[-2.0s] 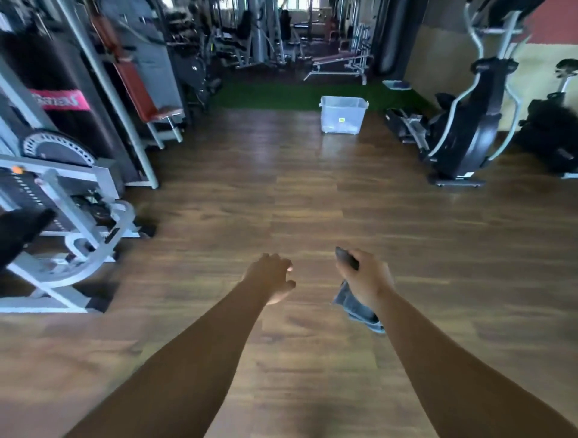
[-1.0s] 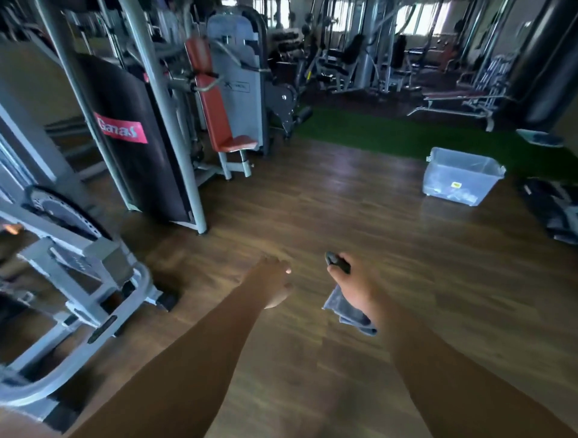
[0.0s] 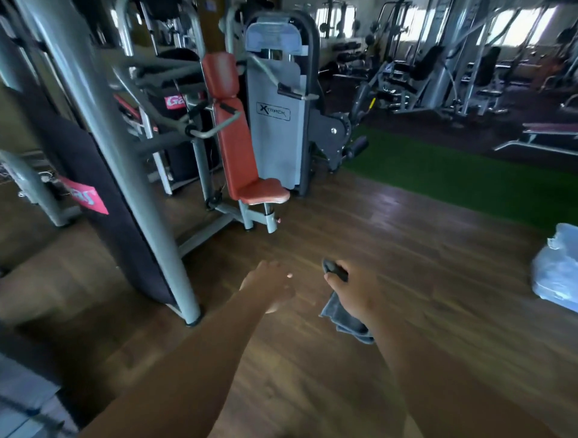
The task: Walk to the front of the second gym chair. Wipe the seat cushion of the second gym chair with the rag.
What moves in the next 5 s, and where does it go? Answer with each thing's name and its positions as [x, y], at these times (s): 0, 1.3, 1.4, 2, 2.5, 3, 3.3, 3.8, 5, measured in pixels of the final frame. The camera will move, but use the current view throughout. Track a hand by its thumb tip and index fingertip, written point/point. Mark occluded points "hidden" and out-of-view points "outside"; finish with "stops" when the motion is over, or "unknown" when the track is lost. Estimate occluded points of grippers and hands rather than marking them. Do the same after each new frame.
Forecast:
grey cleaning rag: [345, 307] [302, 155] [298, 156] [270, 184] [274, 189] [268, 189] [267, 189] [265, 188] [273, 188]
left hand: [293, 290]/[291, 278] [277, 165]/[274, 165] [274, 167]/[272, 167] [266, 191]/[261, 192] [262, 194]/[254, 194] stops
right hand: [327, 275]/[332, 281] [292, 149]/[291, 150] [288, 150]/[286, 151] [269, 185]/[267, 184] [274, 187]/[267, 189] [265, 191]/[258, 188] [263, 190]/[258, 190] [261, 188]/[257, 188] [269, 189]/[266, 188]

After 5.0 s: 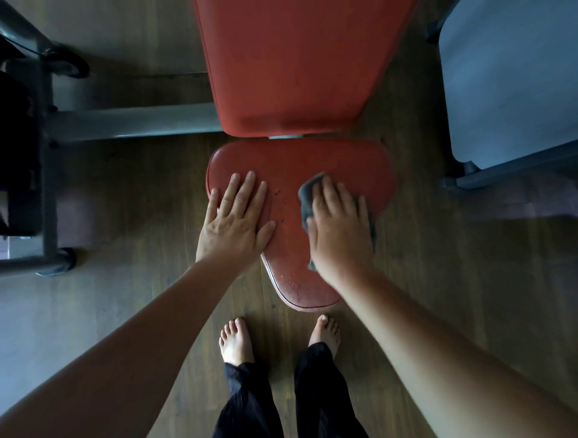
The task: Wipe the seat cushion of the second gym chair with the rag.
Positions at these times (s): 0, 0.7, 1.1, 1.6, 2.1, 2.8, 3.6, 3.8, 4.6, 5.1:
grey cleaning rag: [331, 221] [297, 200] [292, 222] [285, 213] [269, 205] [253, 176] [295, 230] [302, 251] [305, 229] [321, 242]
left hand: [270, 219]/[258, 181] [247, 219]/[229, 180] [241, 219]/[221, 181] [240, 220]/[208, 187] [242, 225]/[204, 189] [242, 226]/[205, 190] [265, 267]/[233, 228] [269, 276]/[246, 238] [276, 289]/[254, 246] [276, 278]/[262, 235]
right hand: [314, 218]/[321, 191] [271, 200]/[268, 174] [266, 223]/[259, 195] [261, 220]/[250, 192] [244, 214]/[232, 190] [226, 184]/[215, 165] [269, 237]/[258, 214] [276, 257]/[269, 230] [281, 233]/[279, 206] [300, 243]/[303, 213]

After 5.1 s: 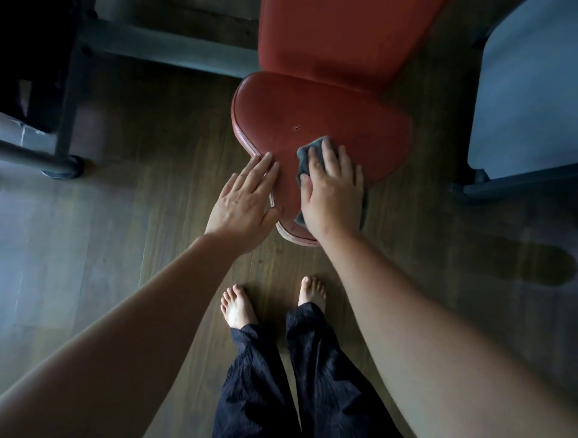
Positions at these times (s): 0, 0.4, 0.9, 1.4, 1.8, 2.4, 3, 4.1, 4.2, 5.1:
grey cleaning rag: [327, 183] [348, 167] [355, 161] [358, 142] [324, 134] [330, 165] [327, 167] [385, 196] [385, 211] [322, 243]
left hand: [277, 204]/[274, 161] [287, 194]/[284, 153] [295, 192]/[286, 154] [294, 192]/[285, 153] [294, 191]/[284, 153] [293, 192]/[286, 151] [295, 195]/[287, 152] [340, 204]/[340, 169] [343, 197]/[345, 167] [352, 205]/[360, 166]
right hand: [307, 177]/[317, 153] [332, 158]/[342, 138] [338, 153]/[348, 132] [336, 133]/[344, 110] [298, 130]/[301, 105] [304, 158]/[309, 142] [306, 158]/[310, 138] [409, 181]/[409, 171] [411, 197]/[407, 191] [343, 240]/[359, 217]

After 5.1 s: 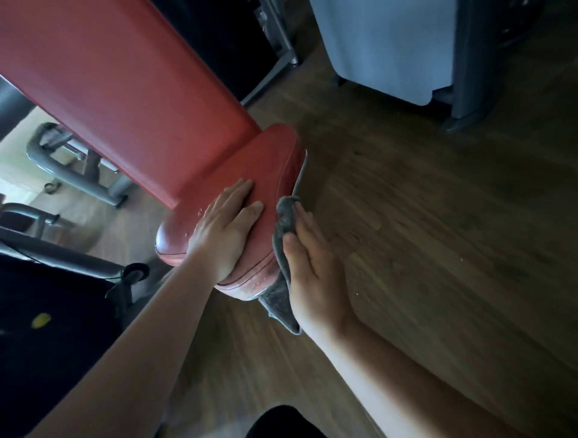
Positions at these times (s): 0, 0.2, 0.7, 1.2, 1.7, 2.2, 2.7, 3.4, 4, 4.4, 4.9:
grey cleaning rag: [285, 264] [290, 238] [289, 198] [291, 185] [290, 221] [284, 268] [283, 256] [292, 239] [287, 266] [289, 260] [311, 231]
left hand: [257, 198]/[253, 175] [256, 198]/[253, 174] [255, 198]/[252, 173] [255, 199]/[252, 173] [256, 198]/[253, 173] [257, 199]/[252, 174] [256, 197]/[253, 172] [256, 197]/[252, 173] [257, 198]/[253, 173] [257, 196]/[251, 174] [252, 195]/[241, 185]
right hand: [292, 234]/[289, 203] [290, 202]/[285, 178] [286, 176]/[292, 150] [291, 161]/[306, 139] [280, 185]/[292, 162] [289, 235]/[286, 202] [291, 219]/[284, 191] [296, 206]/[292, 175] [292, 227]/[286, 201] [294, 220]/[285, 199] [294, 182]/[282, 177]

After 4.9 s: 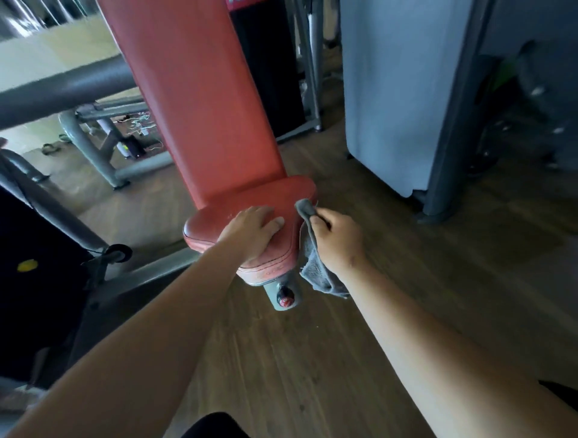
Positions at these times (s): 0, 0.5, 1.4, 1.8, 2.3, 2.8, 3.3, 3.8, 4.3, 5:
grey cleaning rag: [314, 251] [278, 224] [206, 279] [219, 290] [226, 279] [228, 282] [217, 271] [231, 284] [219, 273] [229, 276]
left hand: [282, 217]/[273, 209] [280, 211]/[277, 190] [193, 274]/[199, 267] [209, 292]/[210, 281] [228, 278]/[236, 266] [234, 280]/[245, 271] [220, 269]/[231, 260] [238, 280]/[246, 271] [223, 273]/[226, 258] [236, 275]/[236, 263]
right hand: [314, 218]/[306, 212] [277, 190]/[260, 184] [242, 236]/[237, 231] [237, 248]/[224, 239] [235, 251]/[226, 240] [236, 251]/[224, 241] [233, 252]/[223, 240] [233, 252]/[224, 241] [242, 245]/[230, 244] [240, 246]/[229, 246]

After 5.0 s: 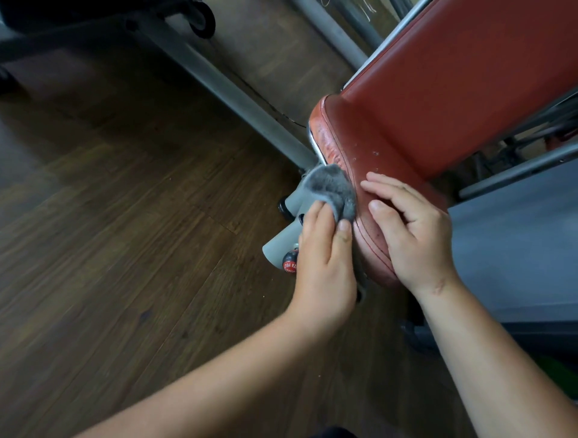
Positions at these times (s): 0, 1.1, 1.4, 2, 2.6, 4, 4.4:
grey cleaning rag: [334, 208] [340, 201] [341, 206] [340, 164] [349, 161] hidden hidden
left hand: [345, 219]/[355, 208] [344, 215]/[352, 188] [350, 224]/[363, 198] [343, 181]/[349, 161] [347, 176]/[360, 169] unknown

